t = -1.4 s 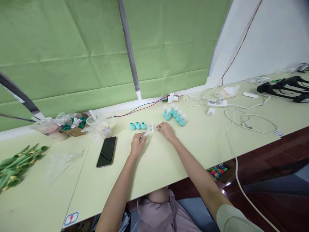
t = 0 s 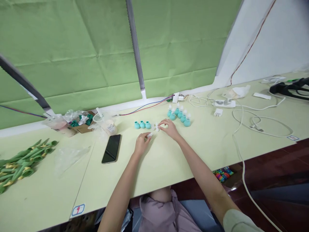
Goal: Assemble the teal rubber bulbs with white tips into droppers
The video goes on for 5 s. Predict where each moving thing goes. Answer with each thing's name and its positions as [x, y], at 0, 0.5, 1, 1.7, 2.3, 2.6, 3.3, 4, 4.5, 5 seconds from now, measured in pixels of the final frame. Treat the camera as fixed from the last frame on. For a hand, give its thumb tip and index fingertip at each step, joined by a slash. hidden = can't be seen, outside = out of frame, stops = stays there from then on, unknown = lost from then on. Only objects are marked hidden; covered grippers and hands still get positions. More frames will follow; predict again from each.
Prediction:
white dropper tip: [157, 128] [152, 133] [151, 133] [151, 133] [149, 134] [150, 131] hidden hidden hidden hidden
translucent white dropper cap: hidden hidden hidden hidden hidden hidden hidden hidden [156, 127] [147, 133]
left hand: [151, 137]/[151, 133] [152, 136]/[152, 134] [150, 134]/[151, 133] [150, 134]/[150, 131] [147, 135]/[144, 133] [147, 134]/[142, 129] [146, 133]/[142, 128] [148, 135]/[145, 130] [147, 135]/[146, 131] [149, 135]/[148, 132]
right hand: [158, 127]/[158, 126] [151, 134]/[150, 134] [151, 136]/[150, 132] [151, 135]/[148, 130] [149, 135]/[148, 132] [151, 132]/[150, 129] [154, 136]/[150, 133] [154, 137]/[151, 131] [158, 129]/[158, 127] [151, 132]/[151, 132]

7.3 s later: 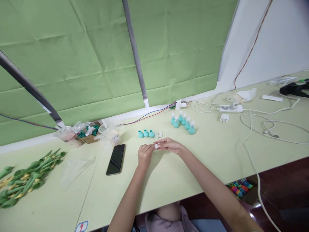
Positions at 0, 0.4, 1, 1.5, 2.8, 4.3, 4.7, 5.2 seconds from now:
translucent white dropper cap: [156, 146] [156, 147] [155, 144] [153, 144] [155, 147] [166, 129] [163, 132] [158, 137]
right hand: [158, 147]/[155, 144] [158, 148]/[156, 146] [157, 145]/[154, 144] [154, 144]/[153, 143] [155, 147]/[156, 142] [167, 130]/[166, 128] [165, 131]/[163, 131] [158, 137]/[158, 137]

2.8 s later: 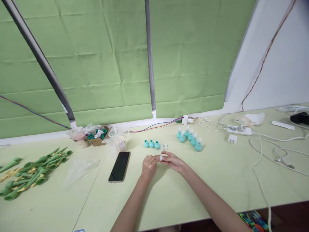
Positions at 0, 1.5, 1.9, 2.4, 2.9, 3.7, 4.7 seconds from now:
translucent white dropper cap: [161, 158] [174, 141] [171, 143] [166, 148] [163, 151] [164, 157] [164, 155]
left hand: [158, 159]/[161, 156] [164, 159]/[161, 150] [165, 160]/[163, 155] [164, 158]/[163, 156] [161, 155]/[161, 153] [161, 159]/[163, 157] [162, 158]/[162, 153]
right hand: [162, 158]/[162, 153] [175, 142]/[173, 140] [173, 143]/[170, 143] [165, 148]/[165, 147] [164, 151]/[163, 149] [164, 157]/[168, 158] [163, 156]/[163, 154]

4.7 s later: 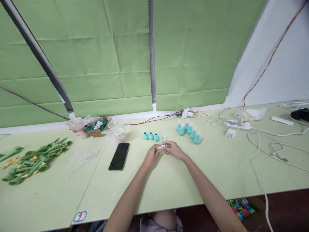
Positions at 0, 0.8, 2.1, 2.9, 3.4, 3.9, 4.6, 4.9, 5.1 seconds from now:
teal rubber bulb: [156, 137] [156, 137] [156, 149] [156, 150] [156, 149] [158, 149] [152, 145] [156, 149] [157, 145]
white plastic dropper collar: [159, 148] [164, 139] [162, 145] hidden hidden hidden [156, 140] [157, 142] [161, 140]
translucent white dropper cap: [163, 147] hidden hidden hidden hidden hidden [157, 137] [158, 138] [162, 137]
left hand: [160, 150]/[160, 146] [151, 143]/[156, 146] [160, 148]/[159, 146] [160, 151]/[159, 147] [160, 150]/[159, 142] [161, 150]/[157, 151] [156, 144]/[154, 140] [151, 144]/[155, 140] [150, 143]/[151, 138]
right hand: [162, 148]/[161, 146] [162, 138]/[164, 140] [162, 145]/[163, 143] [160, 149]/[159, 148] [160, 149]/[160, 147] [161, 149]/[160, 148] [166, 143]/[165, 133] [155, 153]/[154, 144] [157, 149]/[157, 141]

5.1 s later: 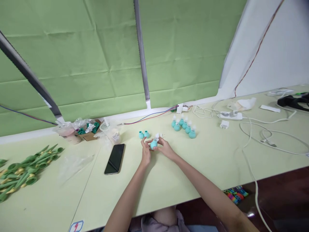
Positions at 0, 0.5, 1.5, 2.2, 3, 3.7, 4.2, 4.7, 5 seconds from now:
teal rubber bulb: [154, 144] [162, 139] [178, 133] [180, 131] [180, 134] stops
white plastic dropper collar: [156, 139] [165, 136] [179, 129] stops
translucent white dropper cap: [157, 135] [166, 133] [179, 127] stops
white plastic dropper collar: hidden hidden [157, 141] [157, 141] [157, 141] [151, 145] [154, 146] [154, 148] [153, 148]
white dropper tip: hidden hidden hidden hidden hidden hidden [166, 136] [162, 139] [158, 145]
left hand: [146, 143]/[147, 138] [143, 140]/[145, 138] [146, 140]/[150, 140] [147, 141]/[152, 142] [150, 142]/[152, 142] [155, 146]/[154, 141] [155, 147]/[155, 144] stops
right hand: [153, 148]/[153, 140] [160, 142]/[160, 136] [177, 134]/[179, 131] [178, 132]/[183, 127] [160, 139]/[157, 137] [155, 141]/[155, 141] [169, 138]/[167, 136] [162, 139]/[162, 138] [157, 145]/[156, 145]

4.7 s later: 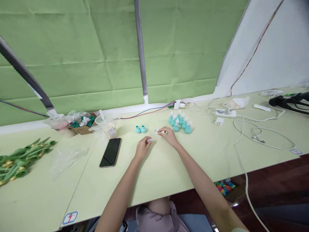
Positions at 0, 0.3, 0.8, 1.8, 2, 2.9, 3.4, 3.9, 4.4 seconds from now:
white plastic dropper collar: [150, 140] [149, 141] [149, 140] [150, 139] [150, 138] [148, 138] [148, 141] [151, 140] [156, 139]
white dropper tip: [158, 133] [154, 138] [152, 139] [153, 138] [152, 138] [150, 138] [150, 141] hidden hidden
left hand: [152, 141]/[152, 139] [152, 141]/[153, 139] [152, 141]/[153, 139] [152, 139]/[153, 137] [151, 139]/[152, 136] [149, 139]/[149, 133] [147, 142]/[148, 138] [149, 140]/[147, 135] [139, 140]/[139, 133]
right hand: [158, 133]/[158, 132] [153, 139]/[152, 139] [153, 139]/[151, 139] [152, 140]/[150, 137] [153, 138]/[150, 134] [151, 140]/[149, 137] [151, 143]/[148, 140] [152, 141]/[151, 139] [155, 142]/[154, 138]

